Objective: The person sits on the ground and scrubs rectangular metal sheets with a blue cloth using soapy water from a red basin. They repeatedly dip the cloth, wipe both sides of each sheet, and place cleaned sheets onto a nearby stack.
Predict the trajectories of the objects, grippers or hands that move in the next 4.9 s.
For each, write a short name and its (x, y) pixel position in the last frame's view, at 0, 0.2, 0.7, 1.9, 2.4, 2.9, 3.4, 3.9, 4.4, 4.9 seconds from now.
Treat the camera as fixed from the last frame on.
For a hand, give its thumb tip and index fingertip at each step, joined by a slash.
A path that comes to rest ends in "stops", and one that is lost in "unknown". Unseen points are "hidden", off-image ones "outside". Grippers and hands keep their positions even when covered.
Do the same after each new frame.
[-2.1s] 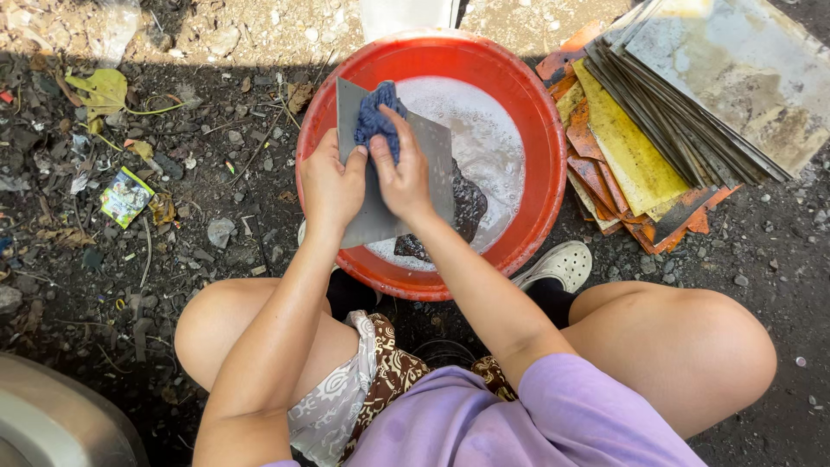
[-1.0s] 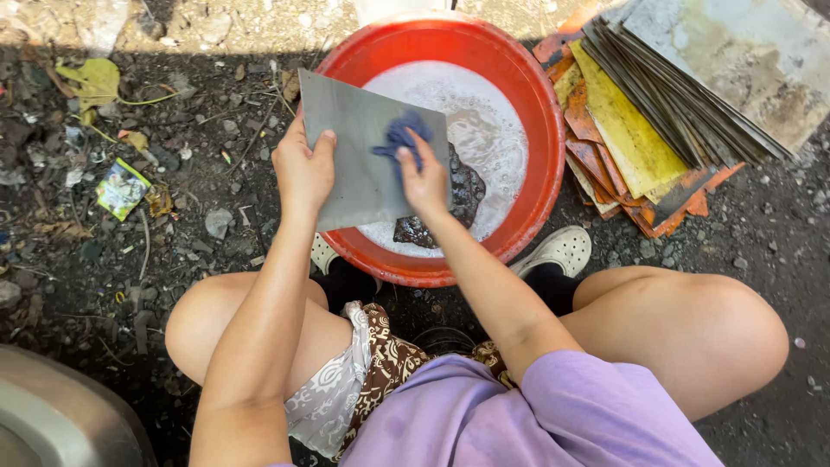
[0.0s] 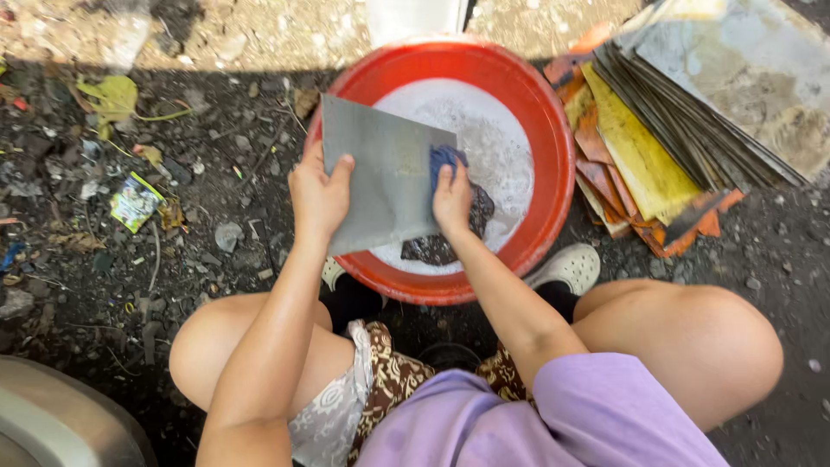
gray metal sheet: (386, 173) (388, 172) (384, 177) (398, 170) (399, 188) (431, 159) (434, 194) (408, 187) (394, 175) (406, 176)
blue cloth: (446, 163) (389, 157) (450, 204) (392, 146) (475, 159) (547, 141) (552, 172) (520, 185) (498, 165) (434, 116)
left hand: (346, 154)/(340, 138) (347, 154)/(339, 139) (337, 162)/(331, 146) (365, 158)/(360, 147) (357, 179)/(356, 167) (286, 145)/(342, 150) (351, 208)/(355, 182) (341, 193)/(338, 167) (364, 182)/(369, 147) (392, 188)/(405, 141)
right hand: (445, 160)/(456, 149) (393, 173)/(400, 150) (450, 216)/(455, 197) (390, 173)/(397, 143) (481, 143)/(488, 137) (590, 129)/(559, 117) (586, 163)/(564, 153) (544, 171)/(520, 167) (531, 144)/(523, 128) (428, 149)/(446, 105)

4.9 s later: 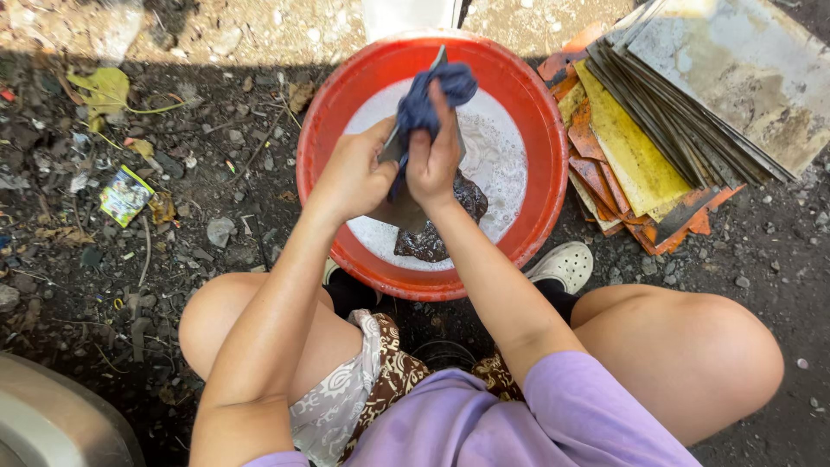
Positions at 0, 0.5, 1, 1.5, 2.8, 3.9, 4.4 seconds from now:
gray metal sheet: (405, 156) (404, 140) (407, 144) (406, 134) (400, 133) (399, 152) (402, 124)
blue cloth: (432, 99) (432, 114) (459, 134) (501, 130) (415, 120) (461, 159) (392, 129)
left hand: (391, 166)/(405, 121) (380, 165)/(387, 117) (379, 168)/(383, 116) (375, 161)/(380, 114) (352, 107)/(361, 101) (365, 119)/(368, 108) (360, 108)/(369, 97)
right hand: (426, 130)/(444, 89) (429, 130)/(447, 98) (458, 145)/(472, 133) (498, 125)/(509, 107) (420, 143)/(441, 118) (459, 166)/(466, 161) (399, 151)/(406, 138)

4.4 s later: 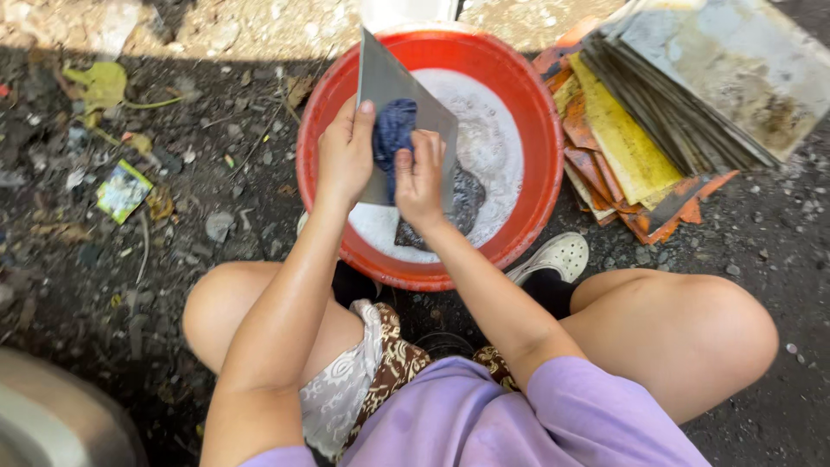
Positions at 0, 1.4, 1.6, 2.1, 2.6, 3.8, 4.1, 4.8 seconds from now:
blue cloth: (394, 130) (447, 153) (402, 119) (453, 161) (395, 159) (416, 113) (382, 159) (400, 196)
left hand: (365, 108)/(372, 98) (387, 111)/(386, 92) (374, 105)/(373, 88) (382, 105)/(379, 88) (369, 111)/(373, 95) (369, 100)/(396, 100) (354, 99)/(392, 97) (374, 91)/(390, 80)
right hand: (401, 150)/(408, 138) (443, 159)/(453, 149) (398, 152)/(407, 128) (449, 169)/(459, 162) (401, 191)/(404, 165) (412, 142)/(422, 117) (382, 190)/(382, 170) (405, 209)/(405, 191)

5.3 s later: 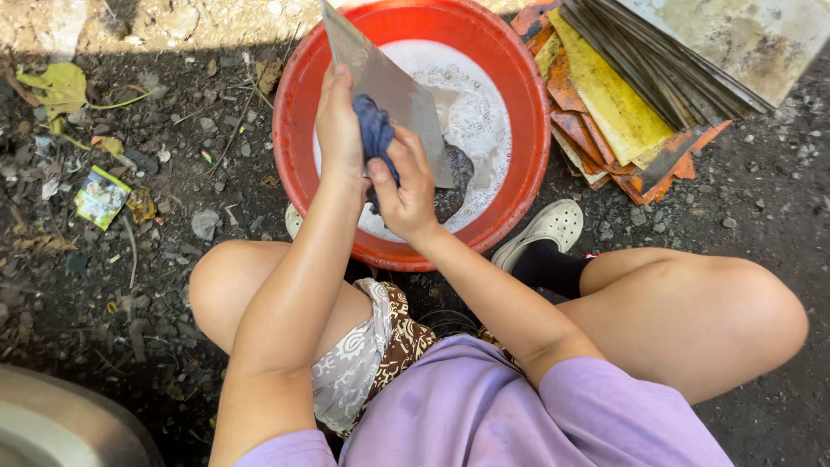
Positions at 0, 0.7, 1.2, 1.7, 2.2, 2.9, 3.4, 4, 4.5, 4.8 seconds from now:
blue cloth: (373, 132) (397, 136) (394, 138) (459, 176) (485, 91) (474, 112) (359, 83) (373, 133) (394, 108) (418, 49)
left hand: (340, 69)/(355, 54) (361, 78)/(368, 59) (345, 64)/(358, 50) (354, 99)/(332, 52) (329, 110)/(309, 72) (342, 127)/(303, 62) (343, 120)/(315, 53) (335, 120)/(304, 66) (345, 127)/(311, 63) (356, 129)/(328, 66)
right hand: (377, 159)/(379, 135) (404, 159)/(405, 144) (407, 164)/(406, 146) (482, 160)/(473, 151) (492, 109)/(490, 97) (481, 125)/(476, 104) (372, 117)/(369, 94) (381, 176)/(376, 151) (391, 139)/(393, 117) (414, 72)/(420, 52)

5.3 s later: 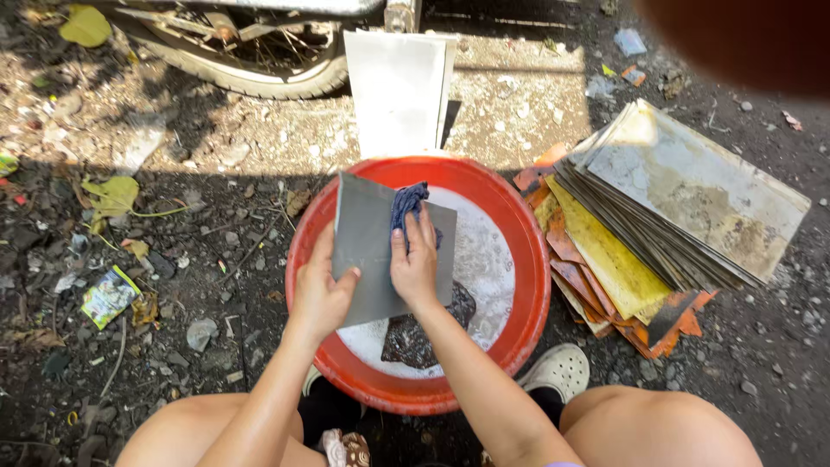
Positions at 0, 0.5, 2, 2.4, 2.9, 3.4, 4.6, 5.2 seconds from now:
gray metal sheet: (389, 249) (397, 276) (387, 263) (397, 259) (369, 276) (416, 283) (468, 227) (407, 271)
blue cloth: (410, 208) (457, 245) (451, 267) (399, 287) (444, 272) (428, 252) (556, 260) (489, 293)
left hand: (353, 270)/(336, 218) (362, 297)/(345, 243) (358, 279)/(345, 229) (371, 267)/(356, 220) (330, 291)/(303, 243) (399, 269)/(400, 228) (373, 249)/(355, 218) (368, 264)/(354, 236)
right hand: (396, 239)/(406, 220) (453, 252)/(459, 242) (446, 289)/(450, 277) (391, 320)/(396, 307) (438, 290)/(441, 286) (424, 275)/(455, 205) (577, 227)/(583, 218) (502, 273)/(522, 270)

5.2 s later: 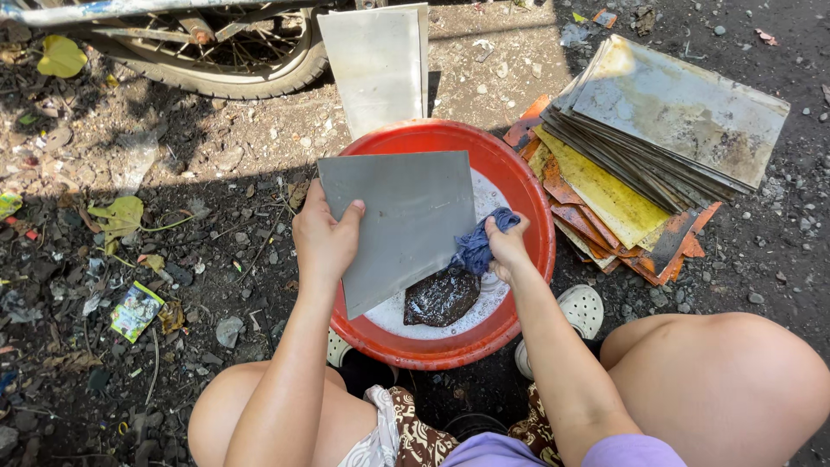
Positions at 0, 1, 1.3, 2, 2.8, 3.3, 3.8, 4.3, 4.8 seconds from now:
gray metal sheet: (399, 223) (373, 228) (376, 229) (373, 223) (376, 232) (396, 223) (395, 223) (376, 228) (369, 230)
blue cloth: (481, 243) (413, 206) (442, 214) (473, 229) (371, 169) (406, 156) (463, 212) (488, 253) (480, 185)
left hand: (359, 204)/(343, 183) (348, 219)/(326, 199) (339, 220)/(316, 206) (338, 199)/(324, 182) (345, 219)/(338, 194) (370, 207)/(361, 181) (362, 215)/(351, 194) (335, 208)/(325, 191) (330, 205)/(323, 187)
right hand: (490, 220)/(509, 217) (423, 198)/(430, 186) (446, 203)/(445, 181) (476, 234)/(477, 223) (385, 181)/(392, 150) (391, 171)/(381, 151) (465, 206)/(467, 201) (482, 271)/(493, 251) (488, 182)/(490, 166)

